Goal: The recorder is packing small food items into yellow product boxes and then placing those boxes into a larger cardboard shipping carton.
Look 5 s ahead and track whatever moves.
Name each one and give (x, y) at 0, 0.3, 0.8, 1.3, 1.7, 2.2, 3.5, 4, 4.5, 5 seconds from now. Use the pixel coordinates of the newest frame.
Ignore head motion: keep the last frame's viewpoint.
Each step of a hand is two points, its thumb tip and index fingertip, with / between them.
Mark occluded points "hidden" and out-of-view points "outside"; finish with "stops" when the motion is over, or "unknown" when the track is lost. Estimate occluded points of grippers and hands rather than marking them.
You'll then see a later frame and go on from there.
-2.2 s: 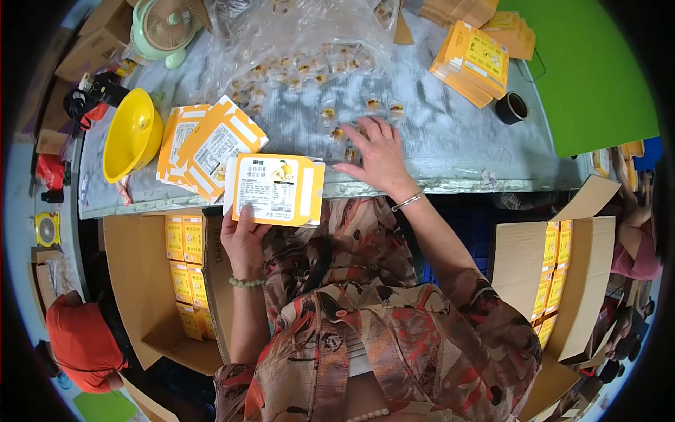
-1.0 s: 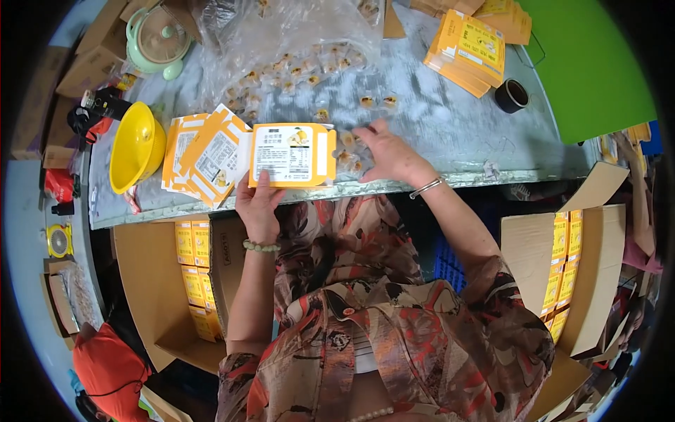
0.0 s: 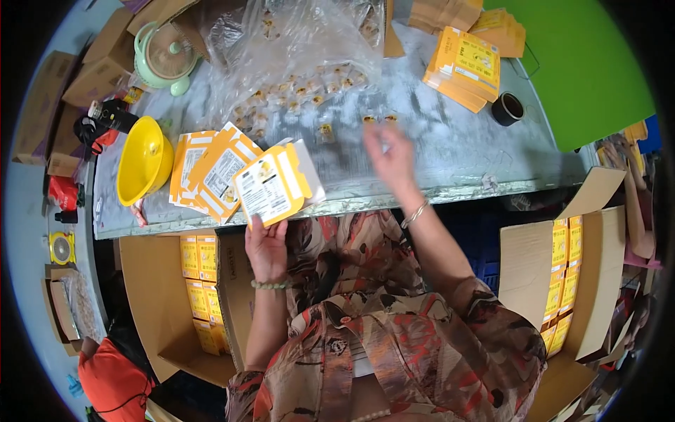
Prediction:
yellow product box: (274, 185) (266, 196) (269, 185) (304, 148) (301, 144) (315, 243) (311, 256) (177, 304) (239, 331) (228, 333)
bunch of wrapped candies: (369, 121) (342, 128) (348, 137) (355, 151) hidden hidden hidden hidden hidden hidden
left hand: (254, 217)/(260, 207) (246, 229)/(252, 218) (253, 212)/(252, 205) (281, 166)/(278, 160) (285, 175)/(288, 167) (292, 248)/(257, 202) (239, 256)/(272, 255) (184, 322)/(178, 322) (244, 347)/(243, 352) (221, 333)/(217, 333)
right hand: (364, 137)/(366, 128) (337, 131)/(342, 110) (350, 148)/(346, 122) (362, 170)/(350, 126) (340, 147)/(327, 124) (309, 208)/(304, 201) (315, 293)/(277, 240) (265, 197)/(253, 161) (318, 181)/(312, 160) (287, 152)/(290, 148)

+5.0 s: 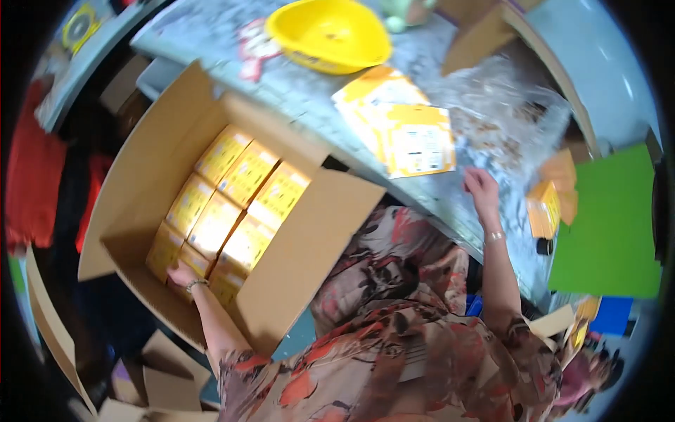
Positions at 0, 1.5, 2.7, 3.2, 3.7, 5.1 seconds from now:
yellow product box: (191, 266) (230, 287) stops
yellow product box: (418, 140) (477, 275) (460, 271) (429, 209) (445, 197) (481, 217)
bunch of wrapped candies: hidden hidden hidden (461, 149) (487, 213) (505, 236)
left hand: (185, 262)/(178, 259) (457, 279)/(471, 242) (440, 258)/(442, 247) (399, 202)/(399, 195) (415, 190)/(414, 186) (461, 207)/(458, 199)
right hand: (462, 173)/(460, 170) (482, 278)/(471, 270) (466, 252)/(463, 240) (461, 162)/(468, 150) (486, 231)/(499, 213) (509, 242)/(520, 230)

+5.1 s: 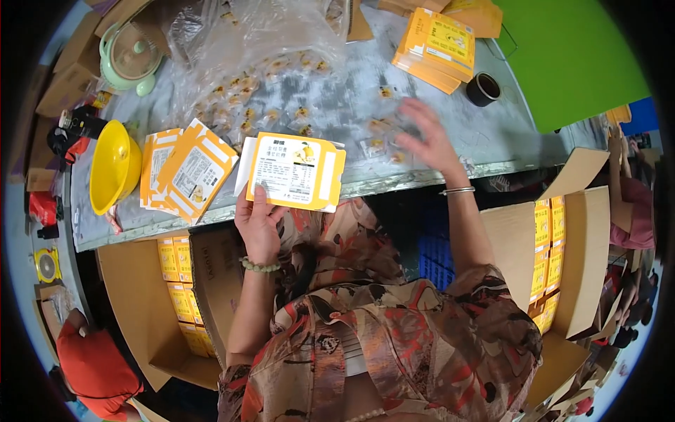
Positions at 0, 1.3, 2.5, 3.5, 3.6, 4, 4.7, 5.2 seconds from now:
yellow product box: (292, 172) (302, 126) (252, 161) (288, 129) (298, 158) (279, 241) (308, 269) (266, 257)
left hand: (258, 189)/(261, 177) (265, 154)/(271, 144) (226, 185)/(224, 174) (264, 192)/(267, 183) (251, 212)/(238, 192) (267, 255)/(226, 221) (279, 276)/(277, 259) (206, 232)/(253, 214)
right hand: (400, 140)/(401, 114) (333, 118)/(328, 109) (350, 154)/(339, 111) (316, 124)/(325, 124) (317, 146)/(332, 141) (313, 210)/(306, 175) (321, 254)/(309, 243) (284, 304)/(231, 285)

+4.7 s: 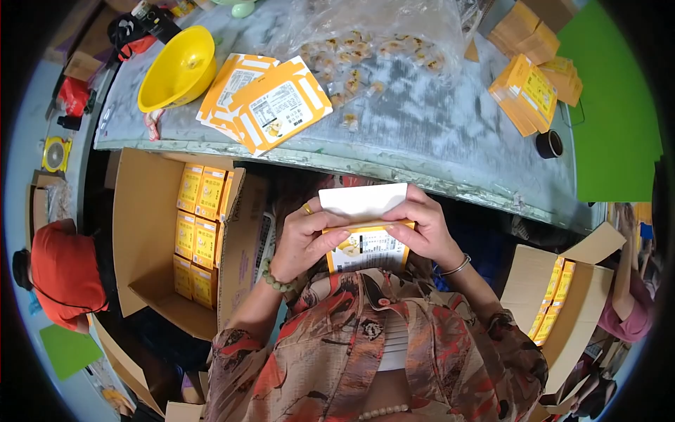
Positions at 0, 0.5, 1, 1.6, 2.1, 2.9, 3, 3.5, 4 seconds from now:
yellow product box: (366, 239) (346, 210) (169, 244) (244, 285) (242, 273) (215, 292) stops
yellow product box: (280, 107) (280, 107) (280, 107) (280, 107) (280, 107) (283, 100) (277, 97) (330, 216) (352, 197)
left hand: (345, 235)/(348, 219) (283, 166)/(335, 167) (176, 261)/(173, 254) (238, 300)/(242, 298) (245, 282)/(239, 283) (290, 135)/(275, 112) (283, 134)/(264, 110) (316, 208)/(306, 175) (335, 207)/(326, 183)
right hand: (391, 228)/(383, 214) (369, 261)/(360, 217) (314, 152)/(293, 127) (354, 139)/(348, 121) (363, 140)/(358, 123) (300, 85)/(306, 67) (296, 80)/(302, 64) (365, 194)/(366, 186) (393, 170)/(395, 160)

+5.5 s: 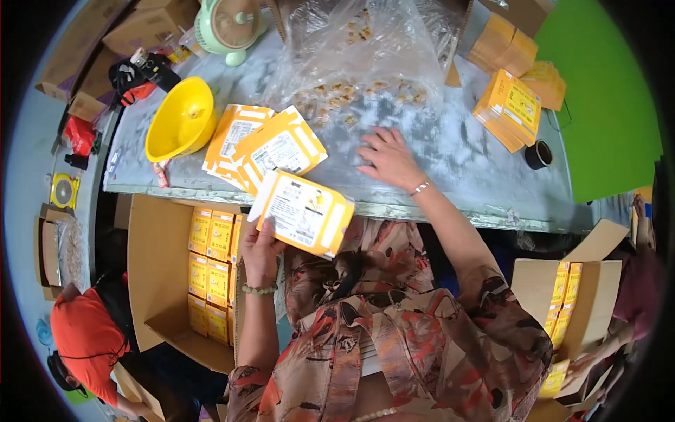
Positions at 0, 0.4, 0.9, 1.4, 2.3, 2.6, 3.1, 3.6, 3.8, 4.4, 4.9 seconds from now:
yellow product box: (304, 214) (315, 178) (354, 153) (316, 156) (312, 170) (306, 167) (309, 160) (339, 156) (350, 154) (389, 166) (350, 254)
bunch of wrapped candies: hidden hidden hidden hidden (414, 155) (412, 157) (376, 150) (392, 167) (388, 163) hidden hidden
left hand: (268, 221)/(273, 213) (278, 189)/(283, 183) (317, 159)/(318, 155) (282, 190)/(295, 180) (274, 193)/(284, 186) (267, 191)/(276, 184) (272, 183)/(275, 177) (305, 167)/(305, 162) (315, 166)/(317, 160) (325, 198)/(306, 167) (326, 252)/(313, 224)
right hand: (363, 172)/(358, 149) (444, 152)/(448, 132) (404, 188)/(402, 140) (380, 132)/(376, 106) (427, 164)/(430, 137) (432, 164)/(437, 137) (386, 166)/(377, 139) (403, 186)/(402, 147) (381, 177)/(383, 157) (400, 146)/(393, 137) (378, 234)/(375, 210)

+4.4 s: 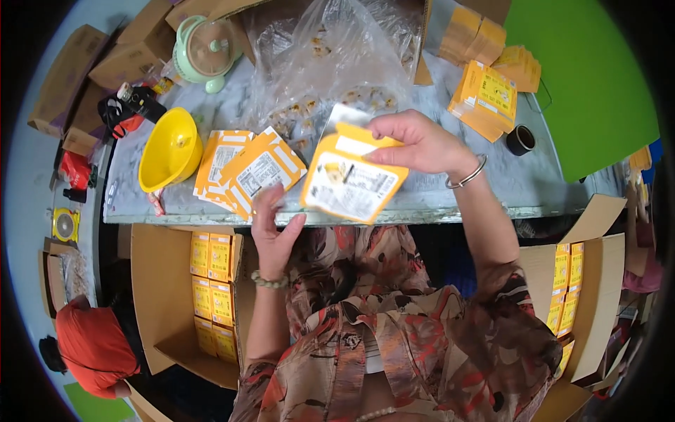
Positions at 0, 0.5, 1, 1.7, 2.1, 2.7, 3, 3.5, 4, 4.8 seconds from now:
yellow product box: (353, 174) (340, 262) (341, 272) (295, 267) (186, 276) (206, 257) (212, 250) (194, 253) stops
yellow product box: (262, 174) (262, 174) (262, 174) (262, 174) (262, 174) (262, 174) (262, 174) (260, 172) (260, 172) (353, 279)
left hand: (305, 211)/(284, 184) (313, 262)/(298, 237) (316, 275)/(320, 261) (251, 246)/(271, 232) (183, 294)/(179, 302) (208, 268)/(209, 281) (209, 268)/(215, 269) (256, 215)/(250, 200) (267, 213)/(260, 197) (342, 291)/(332, 260)
right hand: (366, 153)/(360, 146) (361, 241)/(356, 218) (359, 259)/(350, 248) (328, 313)/(282, 294) (292, 225)/(274, 200) (328, 210)/(312, 194) (324, 197)/(317, 187) (291, 153)/(294, 140) (278, 151)/(283, 136) (370, 272)/(358, 271)

